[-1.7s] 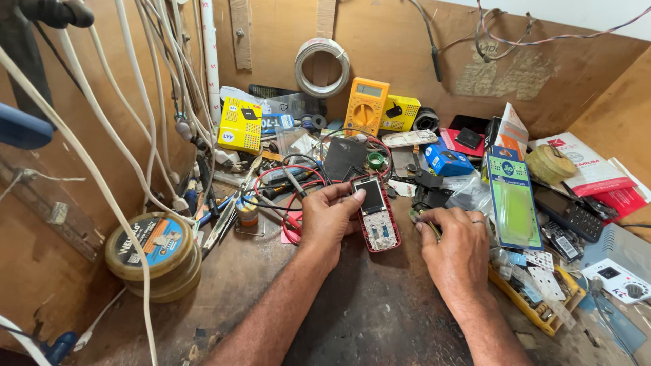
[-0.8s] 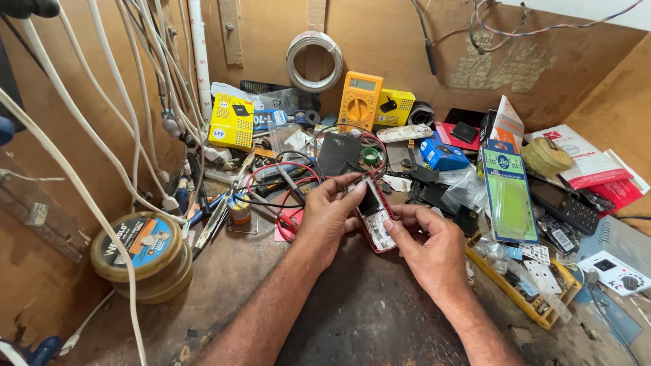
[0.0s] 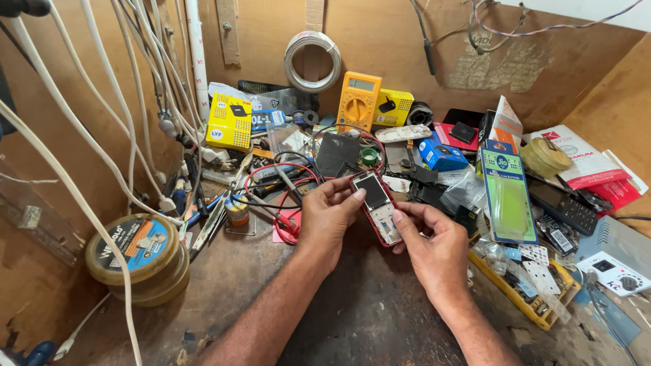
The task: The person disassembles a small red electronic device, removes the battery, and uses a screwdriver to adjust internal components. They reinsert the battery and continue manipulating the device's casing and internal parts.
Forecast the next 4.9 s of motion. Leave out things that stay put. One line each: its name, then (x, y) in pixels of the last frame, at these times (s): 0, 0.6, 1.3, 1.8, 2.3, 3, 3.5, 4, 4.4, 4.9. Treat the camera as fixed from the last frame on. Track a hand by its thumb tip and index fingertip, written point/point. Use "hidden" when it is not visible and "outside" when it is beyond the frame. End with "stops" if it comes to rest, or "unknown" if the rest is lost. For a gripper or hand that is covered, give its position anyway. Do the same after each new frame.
red mobile phone: (377, 209) (381, 214) (373, 193) (360, 185) (368, 187) (382, 213) (371, 219) (372, 220) (372, 230) (372, 232)
left hand: (361, 192)/(358, 178) (369, 194)/(353, 175) (365, 183)/(379, 166) (343, 170)/(370, 167) (354, 171)/(374, 173) (390, 220)/(378, 174) (367, 195)/(359, 177) (354, 187)/(362, 181) (349, 190)/(365, 191) (347, 187)/(363, 194)
right hand: (394, 214)/(394, 206) (390, 207)/(388, 204) (407, 191)/(384, 186) (424, 196)/(406, 198) (409, 199)/(388, 199) (410, 197)/(393, 198) (387, 217)/(384, 207) (386, 218)/(384, 209) (359, 234)/(370, 190) (363, 237)/(360, 195)

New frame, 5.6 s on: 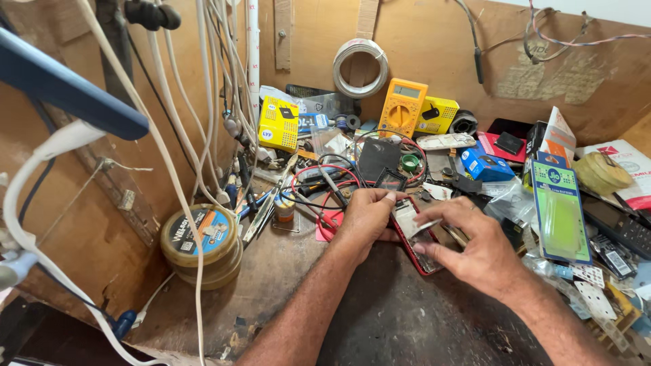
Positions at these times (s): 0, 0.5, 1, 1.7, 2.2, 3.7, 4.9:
red mobile phone: (415, 236) (419, 234) (413, 232) (415, 237) (420, 240) (413, 211) (414, 212)
metal tweezers: hidden hidden hidden hidden (342, 199) hidden (435, 197)
left hand: (394, 192)/(408, 199) (396, 189)/(398, 183) (309, 245)/(312, 228) (285, 217)/(287, 218) (349, 292)/(349, 242) (410, 193)/(405, 179) (409, 195)/(406, 180)
right hand: (420, 251)/(422, 218) (404, 269)/(419, 219) (408, 252)/(425, 222) (410, 256)/(427, 227) (426, 243)/(441, 224) (441, 196)/(445, 192) (439, 202)/(444, 202)

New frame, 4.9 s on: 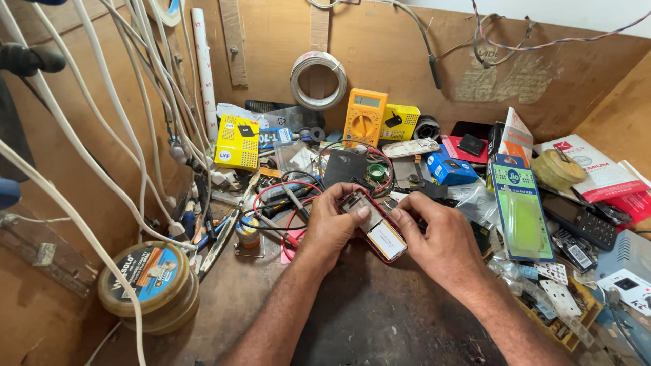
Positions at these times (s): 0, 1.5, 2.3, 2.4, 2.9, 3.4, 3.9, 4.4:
red mobile phone: (374, 226) (380, 235) (378, 231) (378, 231) (378, 232) (381, 246) stops
metal tweezers: (392, 209) (394, 206) (417, 219) (417, 221) (422, 231) (428, 243) hidden hidden
left hand: (369, 208)/(365, 192) (367, 203)/(369, 200) (366, 208)/(369, 200) (366, 207)/(369, 201) (365, 206)/(369, 197) (376, 216)/(373, 204) (382, 241)/(376, 207) (374, 225)/(378, 206)
right hand: (396, 214)/(402, 213) (373, 220)/(379, 219) (415, 223)/(414, 214) (416, 217)/(414, 206) (417, 218)/(416, 218) (408, 242)/(412, 226) (398, 269)/(399, 242) (377, 220)/(379, 223)

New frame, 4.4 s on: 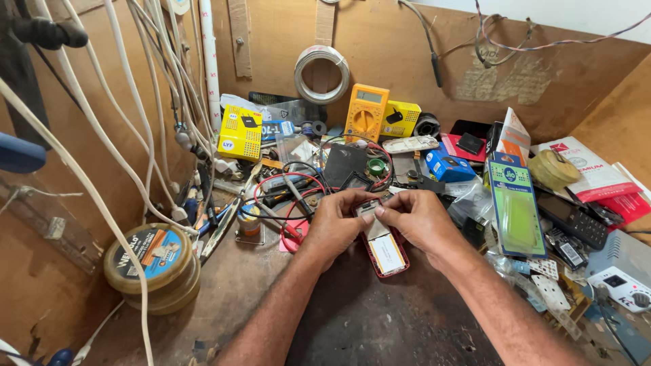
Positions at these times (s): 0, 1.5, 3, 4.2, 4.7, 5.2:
red mobile phone: (381, 240) (376, 223) stops
left hand: (373, 216)/(378, 198) (374, 210)/(376, 208) (368, 206)/(374, 203) (374, 209)/(371, 208) (372, 215)/(367, 195) (368, 216)/(367, 186)
right hand: (377, 211)/(378, 215) (373, 202)/(382, 210) (371, 197)/(373, 206) (394, 214)/(398, 207) (380, 257)/(384, 226) (382, 255)/(383, 222)

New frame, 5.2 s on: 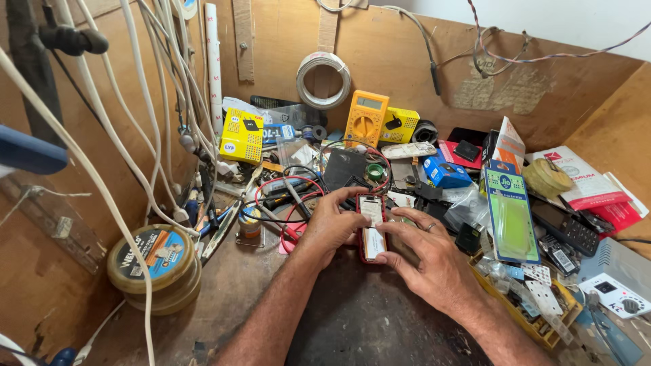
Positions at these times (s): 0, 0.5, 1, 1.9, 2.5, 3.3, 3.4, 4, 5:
red mobile phone: (372, 229) (368, 230) (368, 229) (370, 227) (378, 235) (381, 241) (381, 241) (380, 248) (380, 248)
black phone screen cover: (355, 184) (355, 184) (355, 184) (355, 184) (355, 184) (366, 188) (367, 190) (372, 161) (370, 177)
cleaning toothbrush: (448, 279) (448, 279) (448, 279) (448, 279) (448, 279) (448, 279) (448, 279) hidden (446, 218)
left hand: (367, 222)/(367, 191) (365, 222)/(366, 192) (364, 218)/(367, 193) (357, 198)/(364, 197) (345, 183)/(348, 205) (371, 204)/(357, 185) (370, 202)/(357, 184) (362, 155)/(370, 160) (352, 161)/(378, 169)
right hand: (382, 260)/(383, 227) (378, 261)/(375, 230) (380, 237)/(383, 219) (378, 205)/(383, 186) (368, 245)/(393, 214) (365, 249)/(395, 226) (366, 248)/(395, 225) (418, 225)/(423, 219) (458, 220)/(458, 224)

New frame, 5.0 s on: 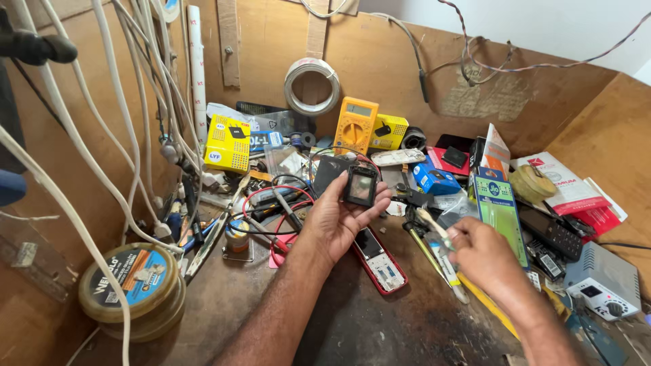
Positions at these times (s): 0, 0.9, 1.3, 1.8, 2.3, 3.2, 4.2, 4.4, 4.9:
black phone screen cover: (361, 187) (341, 168) (331, 167) (334, 164) (339, 170) (341, 175) (330, 177) (328, 177) (334, 183)
cleaning toothbrush: (437, 228) (358, 177) (345, 174) (340, 189) (342, 186) (348, 168) (343, 186) (337, 193) (367, 181)
left hand: (344, 172)/(370, 179) (331, 167)/(343, 156) (320, 164)/(333, 159) (315, 164)/(327, 157) (330, 173)/(337, 163) (325, 162)/(356, 172) (312, 166)/(338, 159) (309, 168)/(336, 162) (319, 169)/(341, 166)
right hand: (450, 230)/(449, 234) (356, 185)/(351, 160) (354, 188)/(341, 158) (346, 209)/(334, 177) (352, 204)/(342, 175) (352, 170)/(349, 169) (344, 201)/(338, 171) (341, 208)/(334, 182) (375, 194)/(372, 172)

